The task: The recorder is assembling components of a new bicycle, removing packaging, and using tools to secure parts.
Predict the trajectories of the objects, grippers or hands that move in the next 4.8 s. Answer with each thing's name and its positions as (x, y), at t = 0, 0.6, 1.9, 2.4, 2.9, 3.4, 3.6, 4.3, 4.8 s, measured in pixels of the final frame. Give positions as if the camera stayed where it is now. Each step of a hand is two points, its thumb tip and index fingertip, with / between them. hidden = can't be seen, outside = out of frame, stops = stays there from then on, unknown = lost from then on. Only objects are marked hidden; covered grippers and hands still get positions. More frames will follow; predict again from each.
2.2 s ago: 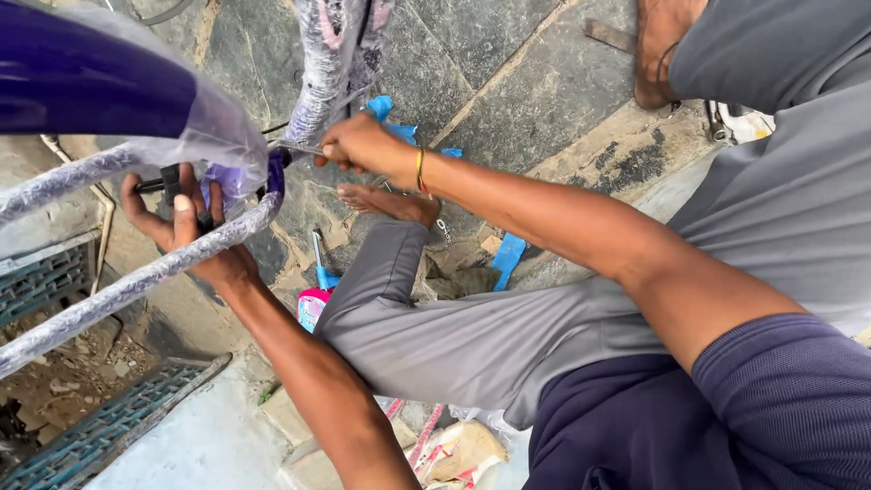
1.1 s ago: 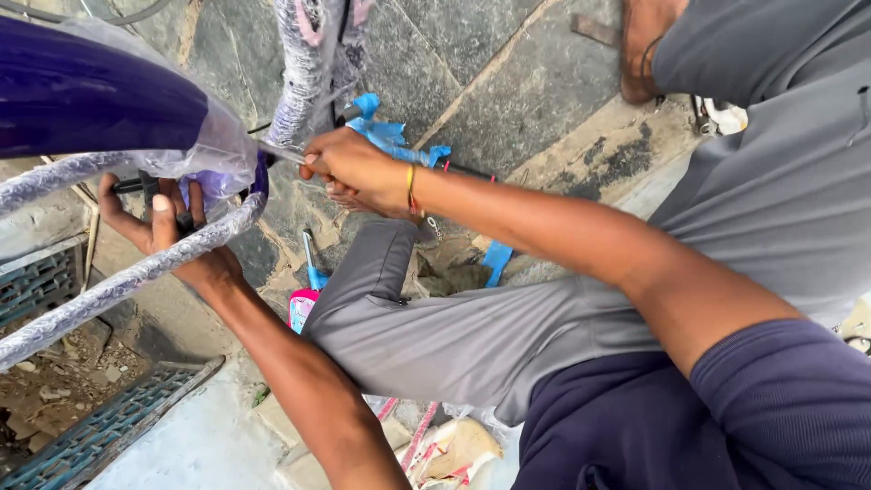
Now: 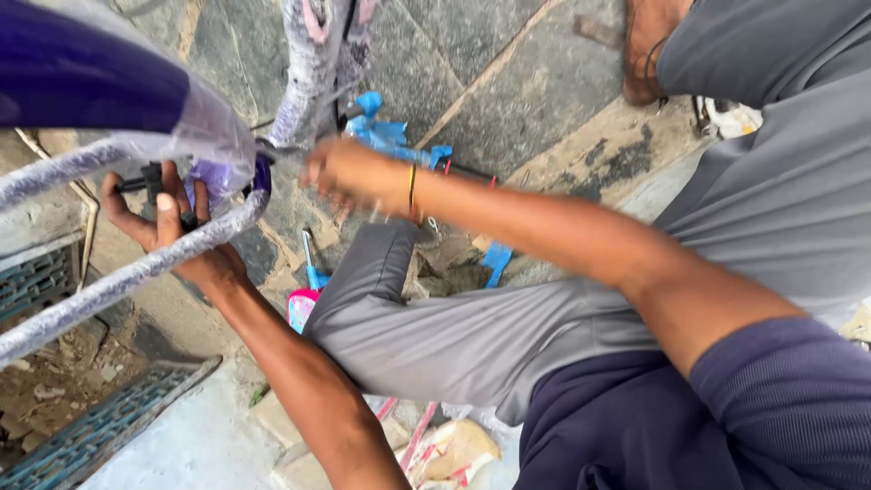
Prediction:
metal wrench: (302, 161) (302, 144) (299, 153) (286, 150) (252, 231) (294, 139) (292, 146) (298, 151) (298, 156)
left hand: (169, 196)/(110, 176) (165, 192)/(104, 180) (165, 209)/(102, 196) stops
right hand: (305, 177)/(301, 187) (320, 149)/(306, 154) (314, 152)/(316, 159) (299, 164)/(291, 177) (245, 206)/(239, 225) (305, 138)/(306, 156) (301, 144)/(299, 158) (312, 151)/(310, 164) (313, 172)/(311, 184)

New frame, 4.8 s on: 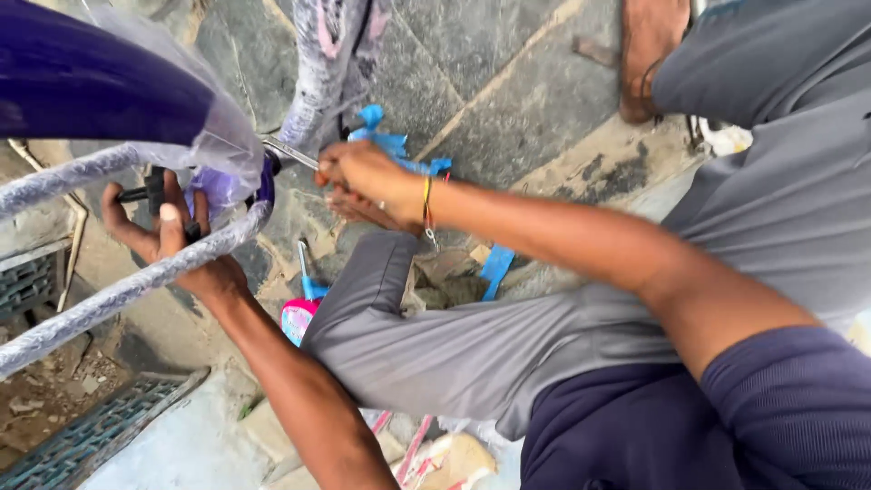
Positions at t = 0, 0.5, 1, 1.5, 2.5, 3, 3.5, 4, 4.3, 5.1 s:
purple bicycle frame with fork and handlebar: (313, 90) (313, 90) (312, 101) (314, 92) (313, 95) (294, 69) (292, 100) (287, 120) (283, 124) (356, 11)
metal wrench: (308, 161) (313, 145) (273, 222) (306, 152) (293, 224) (315, 177) (333, 137) (340, 152) (328, 153) (331, 177)
left hand: (172, 209)/(110, 195) (171, 202)/(108, 190) (172, 208)/(108, 194) (170, 206)/(104, 194) (174, 207)/(111, 195) (178, 196)/(121, 182) (177, 196)/(112, 177) (179, 209)/(120, 181) (174, 213)/(118, 185) (187, 231)/(128, 210)
right hand: (322, 176)/(319, 188) (330, 145)/(322, 155) (278, 214)/(262, 221) (322, 152)/(313, 161) (283, 205)/(274, 217) (299, 175)/(316, 191) (338, 138)/(338, 153) (339, 144)/(335, 159) (338, 156)/(339, 170) (332, 172)/(337, 184)

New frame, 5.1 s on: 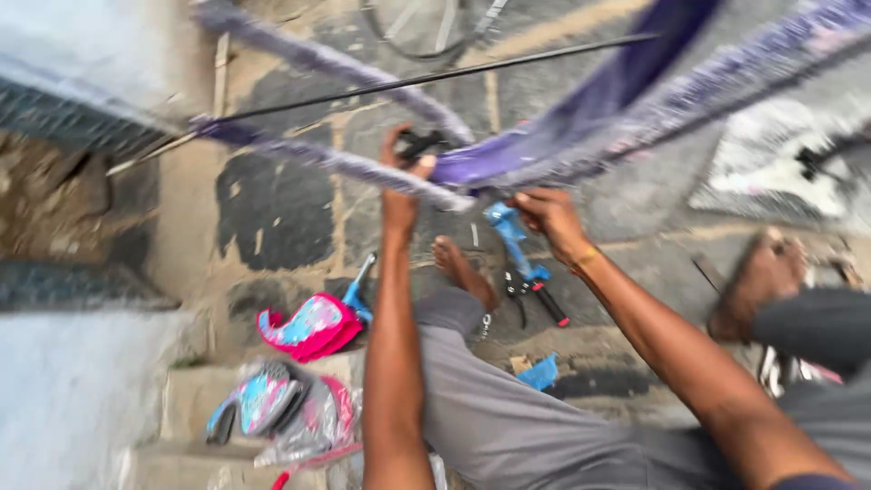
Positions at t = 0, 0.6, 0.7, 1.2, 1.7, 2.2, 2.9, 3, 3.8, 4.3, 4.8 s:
purple bicycle frame with fork and handlebar: (653, 116) (588, 127) (583, 133) (576, 128) (572, 133) (574, 127) (574, 130) (570, 133) stops
metal wrench: (514, 199) (519, 186) (508, 190) (499, 190) (468, 204) (498, 179) (499, 179) (498, 182) (493, 188) (499, 189) (468, 201)
left hand: (433, 160)/(407, 125) (436, 149)/(409, 118) (433, 152)/(408, 120) (429, 145)/(401, 115) (427, 142)/(402, 110) (425, 143)/(398, 114) (424, 146)/(397, 116) (423, 145)/(396, 115) (428, 146)/(398, 117) stops
right hand: (520, 196)/(511, 207) (522, 187)/(511, 199) (510, 190)/(502, 203) (498, 196)/(486, 209) (463, 207)/(462, 215) (500, 182)/(496, 195) (505, 179)/(501, 195) (499, 184)/(495, 202) (496, 189)/(491, 204) (509, 189)/(501, 201) (471, 204)/(457, 213)

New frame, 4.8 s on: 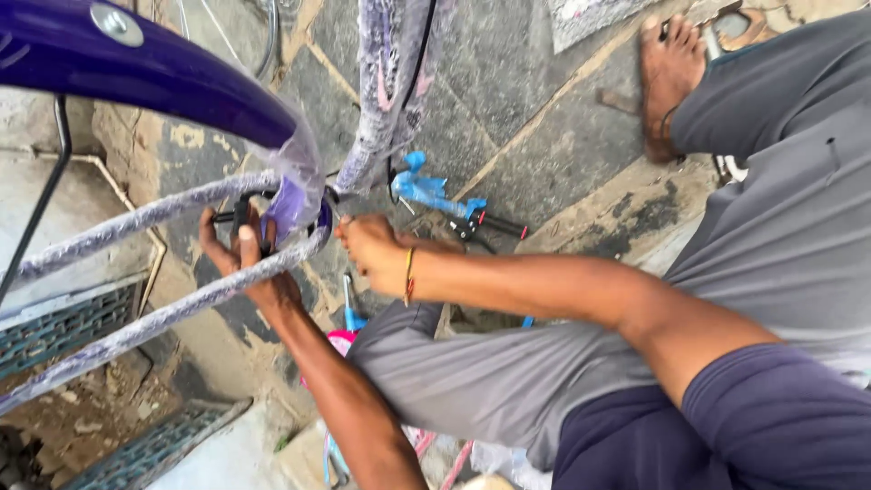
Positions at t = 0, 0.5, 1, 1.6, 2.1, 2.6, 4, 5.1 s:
purple bicycle frame with fork and handlebar: (381, 98) (390, 88) (390, 115) (370, 111) (374, 114) (379, 107) (342, 174) (386, 172)
metal wrench: (342, 218) (360, 178) (359, 240) (382, 185) (376, 196) (376, 204) (421, 213) outside
left hand: (247, 220)/(206, 207) (240, 218)/(213, 202) (256, 217)/(216, 204) (250, 225)/(211, 211) (249, 221)/(210, 208) (250, 217)/(211, 204) (243, 230)/(207, 213) (298, 387)/(295, 379)
right hand: (347, 218)/(339, 236) (364, 178)/(370, 192) (355, 256)/(362, 261) (388, 193)/(409, 197) (386, 212)/(416, 210) (386, 211)/(378, 238) (427, 229)/(448, 260) outside

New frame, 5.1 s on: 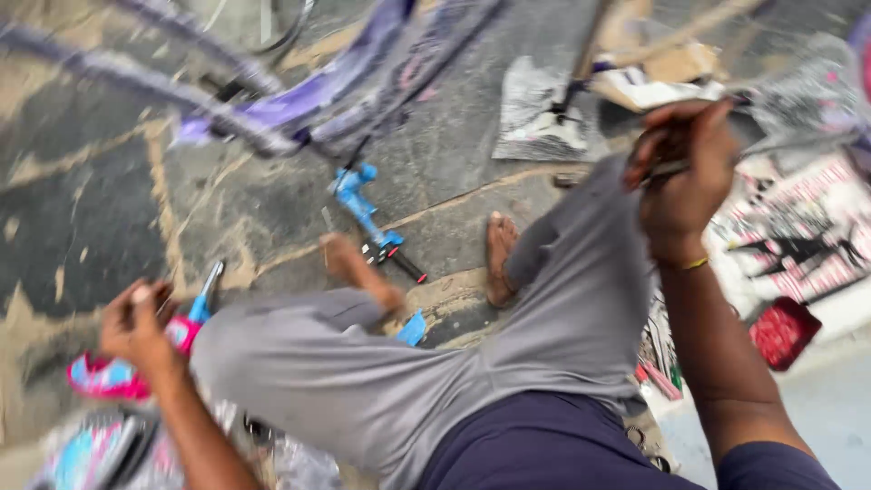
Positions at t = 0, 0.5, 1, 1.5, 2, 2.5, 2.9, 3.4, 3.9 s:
purple bicycle frame with fork and handlebar: (422, 68) (444, 69) (461, 69) (375, 15) (316, 33) (338, 21) (373, 36) (382, 30) (354, 40)
metal wrench: (670, 166) (698, 65) (713, 12) (528, 13) (383, 50) (364, 41) (362, 60) (369, 50) (372, 52)
left hand: (143, 290)/(141, 283) (395, 287)/(393, 284) (259, 143)/(212, 145) outside/(12, 167) outside (275, 278)/(268, 300) (275, 291)/(265, 306) stops

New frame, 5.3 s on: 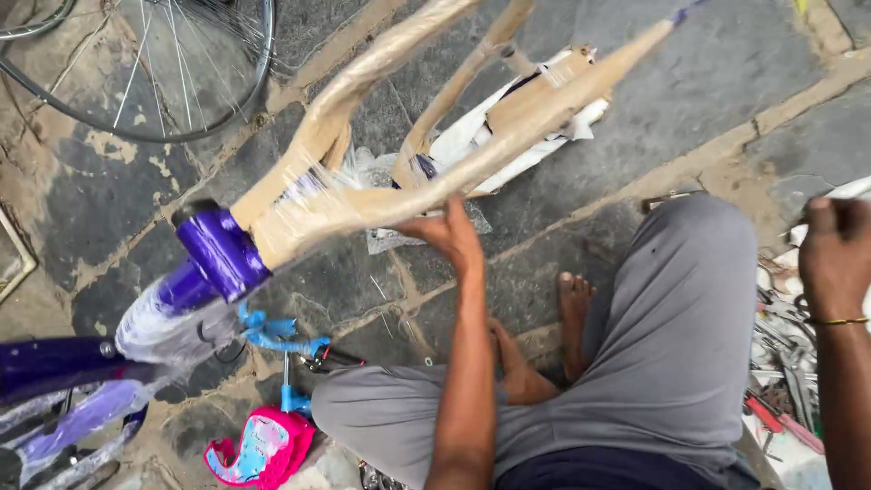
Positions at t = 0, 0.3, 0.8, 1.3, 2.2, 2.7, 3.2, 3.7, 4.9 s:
purple bicycle frame with fork and handlebar: (218, 265) (201, 274) (193, 251) (179, 232) (296, 182) (275, 185) (282, 192) (200, 239) (308, 201)
left hand: (449, 184)/(379, 217) (423, 190)/(369, 216) (396, 195)/(359, 194) (400, 194)/(372, 197) (319, 174)/(311, 173) (308, 167)/(284, 161) (311, 176)/(294, 159) (331, 267)/(258, 243) (308, 140)/(298, 120)
right hand: (819, 212)/(816, 221) (542, 246)/(539, 236) (521, 300)/(522, 280) (504, 269)/(507, 248) (324, 195)/(288, 186) (284, 219)/(242, 192) (286, 205)/(266, 204) (282, 213)/(252, 201) (282, 217)/(277, 203)

